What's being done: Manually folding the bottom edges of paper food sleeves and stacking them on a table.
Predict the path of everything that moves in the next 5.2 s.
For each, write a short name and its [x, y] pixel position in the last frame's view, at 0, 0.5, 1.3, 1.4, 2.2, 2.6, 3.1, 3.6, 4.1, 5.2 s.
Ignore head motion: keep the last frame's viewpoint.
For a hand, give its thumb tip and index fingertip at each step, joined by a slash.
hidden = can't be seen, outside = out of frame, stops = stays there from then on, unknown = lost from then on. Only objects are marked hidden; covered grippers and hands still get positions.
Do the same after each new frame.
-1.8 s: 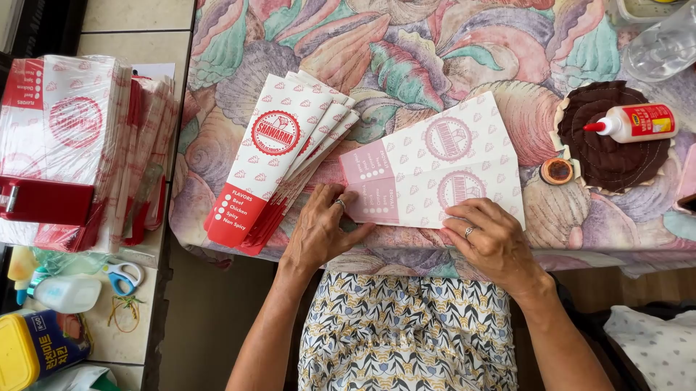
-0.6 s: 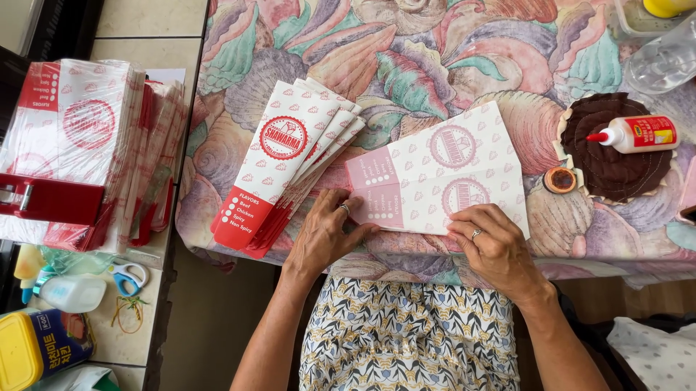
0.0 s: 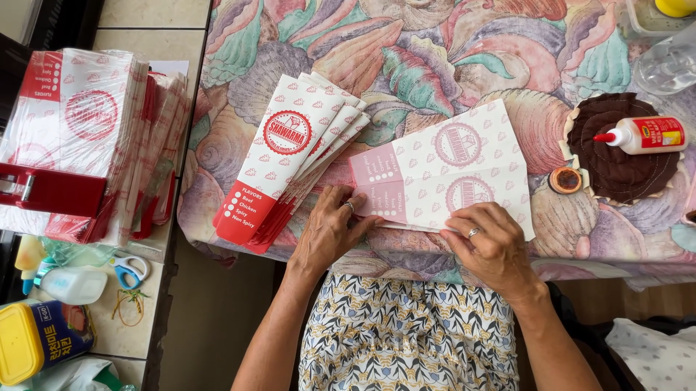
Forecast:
left hand: [380, 217]/[365, 197] [380, 228]/[364, 195] [371, 218]/[367, 215] [371, 217]/[366, 214] [373, 214]/[364, 217] [374, 214]/[366, 217] [371, 212]/[356, 203] [379, 236]/[390, 230] [397, 255]/[411, 221] [396, 269]/[431, 222]
right hand: [444, 230]/[447, 226] [407, 223]/[409, 224] [406, 222]/[411, 223] [406, 221]/[412, 223] [413, 221]/[415, 218] [415, 220]/[414, 219] [414, 220]/[414, 220] [413, 219]/[415, 219] [445, 224]/[446, 225] [468, 225]/[469, 225]

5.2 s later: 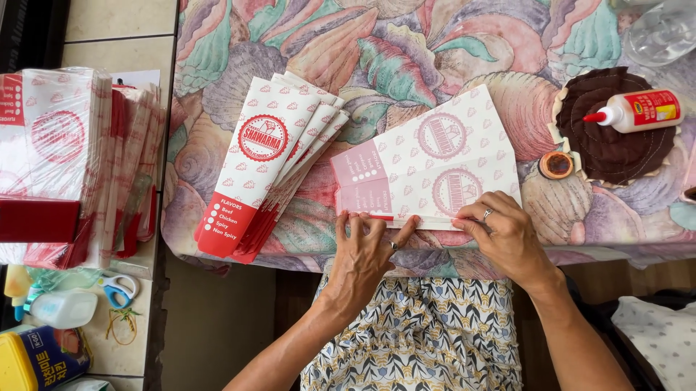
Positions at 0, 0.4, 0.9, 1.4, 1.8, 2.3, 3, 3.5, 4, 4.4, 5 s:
small orange bottle cap: [556, 165] [556, 165] [556, 165] [556, 165] [556, 165] [556, 165] [473, 217] [475, 221] [439, 221] [404, 215] [381, 211]
left hand: [386, 267]/[417, 218] [388, 263]/[419, 217] [391, 261]/[417, 216] [391, 258]/[418, 214] [389, 257]/[416, 215] [388, 251]/[418, 214] [390, 256]/[416, 215] [383, 248]/[419, 220] [391, 248]/[400, 216] [398, 249]/[383, 211] [392, 252]/[387, 209]
right hand: [455, 219]/[456, 219] [457, 217]/[458, 216] [472, 220]/[480, 220] [479, 220]/[501, 218] [487, 218]/[506, 216] [543, 203]/[545, 198] [461, 230]/[462, 220] [464, 233]/[464, 222] [433, 232]/[429, 220] [398, 227]/[392, 209] [400, 231]/[398, 199]

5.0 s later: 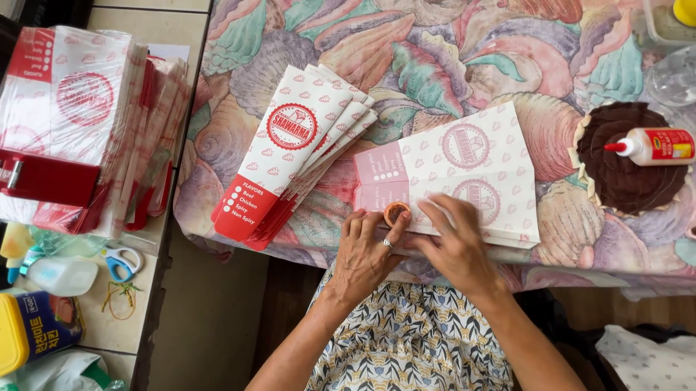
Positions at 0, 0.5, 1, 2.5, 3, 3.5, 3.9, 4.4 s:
red and white paper food sleeve: [451, 175] [450, 179] [448, 178] [453, 164] [454, 169] [454, 185] [454, 193] [459, 191]
small orange bottle cap: [397, 214] hidden hidden [331, 202] stops
left hand: [404, 255]/[407, 212] [423, 228]/[419, 222] [429, 228]/[425, 224] [435, 239]/[433, 215] [447, 245]/[428, 209] [441, 242]/[429, 210] [439, 240]/[431, 217] [383, 203]/[381, 211]
right hand: [414, 236]/[419, 203] [444, 244]/[446, 229] [442, 243]/[444, 228] [441, 213]/[450, 214] [441, 120]/[443, 118] [451, 197]/[453, 193] [447, 214]/[448, 212] [448, 217]/[447, 215]

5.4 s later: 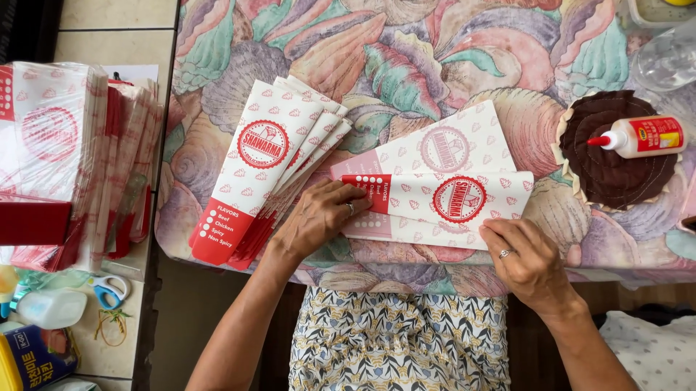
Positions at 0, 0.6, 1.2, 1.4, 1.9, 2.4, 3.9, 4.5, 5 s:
red and white paper food sleeve: [438, 197] [439, 200] [439, 200] [440, 199] [438, 201] [438, 203] [445, 195] [422, 201] [432, 199]
left hand: [361, 207]/[372, 202] [366, 215]/[377, 209] [379, 214]/[386, 213] [370, 217]/[376, 219] [388, 217]/[402, 208] [430, 268]/[413, 212] [415, 264]/[426, 224] [421, 271]/[424, 213] [422, 274]/[426, 215]
right hand: [489, 233]/[482, 226] [488, 233]/[489, 231] [484, 233]/[477, 231] [485, 231]/[481, 229] [489, 238]/[483, 229] [497, 244]/[475, 232] [341, 181]/[335, 173] [423, 191]/[412, 177] [520, 180]/[516, 164]

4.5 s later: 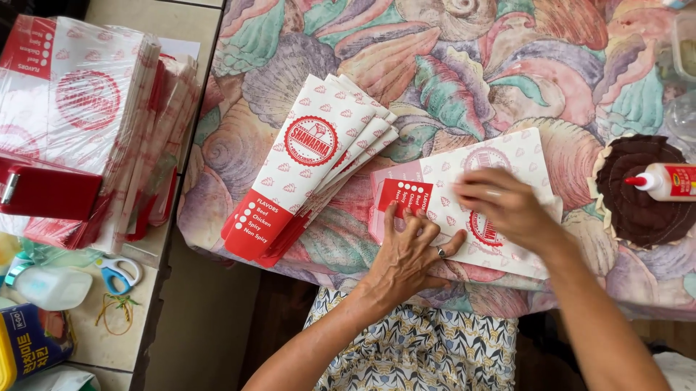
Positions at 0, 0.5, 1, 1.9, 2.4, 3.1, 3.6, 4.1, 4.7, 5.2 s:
red and white paper food sleeve: [462, 217] [471, 216] [464, 224] [462, 224] [466, 224] [486, 249] [478, 264] [335, 147] [308, 177] [308, 177]
small orange bottle cap: hidden hidden [524, 210] [571, 215] [578, 216] stops
round brown cloth pot holder: [646, 192] [646, 192] [646, 192] [646, 192] [646, 192] [646, 192] [646, 192] [650, 187] [619, 222] [531, 302]
left hand: [450, 287]/[464, 230] [451, 290]/[465, 232] [428, 286]/[453, 238] [423, 282]/[453, 239] [427, 281]/[458, 237] [449, 284]/[467, 242] [447, 269]/[448, 231] [298, 178]/[279, 160] [496, 263]/[497, 215] outside/[553, 305]
right hand: [466, 208]/[456, 193] [559, 209]/[558, 193] [520, 222]/[513, 207] [562, 224]/[564, 207] [502, 278]/[509, 271] [563, 274]/[553, 270] [562, 240]/[560, 237] [610, 223]/[626, 210] [650, 294]/[657, 285] [563, 294]/[549, 279]

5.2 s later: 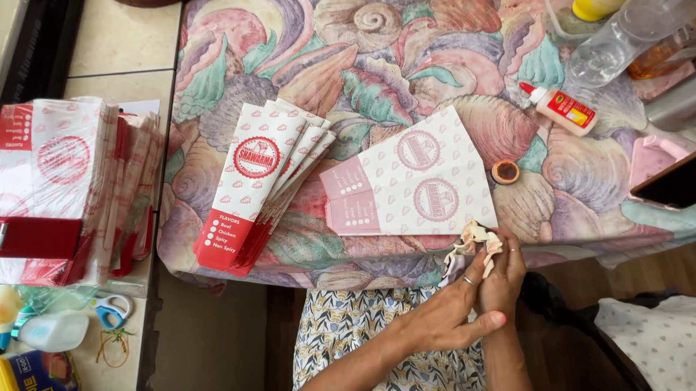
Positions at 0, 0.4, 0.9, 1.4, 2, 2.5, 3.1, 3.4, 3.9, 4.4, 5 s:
round brown cloth pot holder: [471, 252] [496, 261] [453, 256] [469, 275] [450, 287] [437, 249] [414, 266] [426, 274] [472, 243] [498, 246] [510, 234]
left hand: [504, 316]/[483, 247] [438, 282]/[472, 253] [505, 368]/[494, 256] [449, 291]/[457, 259] [453, 276]/[444, 251] [438, 237]/[422, 205] [401, 219]/[418, 249] [401, 216]/[426, 250] [471, 280]/[473, 257] [418, 256]/[435, 231] [426, 310]/[455, 262]
right hand: [503, 241]/[490, 231] [514, 238]/[496, 247] [478, 255]/[481, 247] [486, 255]/[471, 246] [462, 285]/[439, 279] [457, 261]/[456, 229] [414, 287]/[408, 270] [438, 283]/[439, 270] [481, 233]/[471, 232] [517, 220]/[514, 218] [546, 207]/[543, 200]

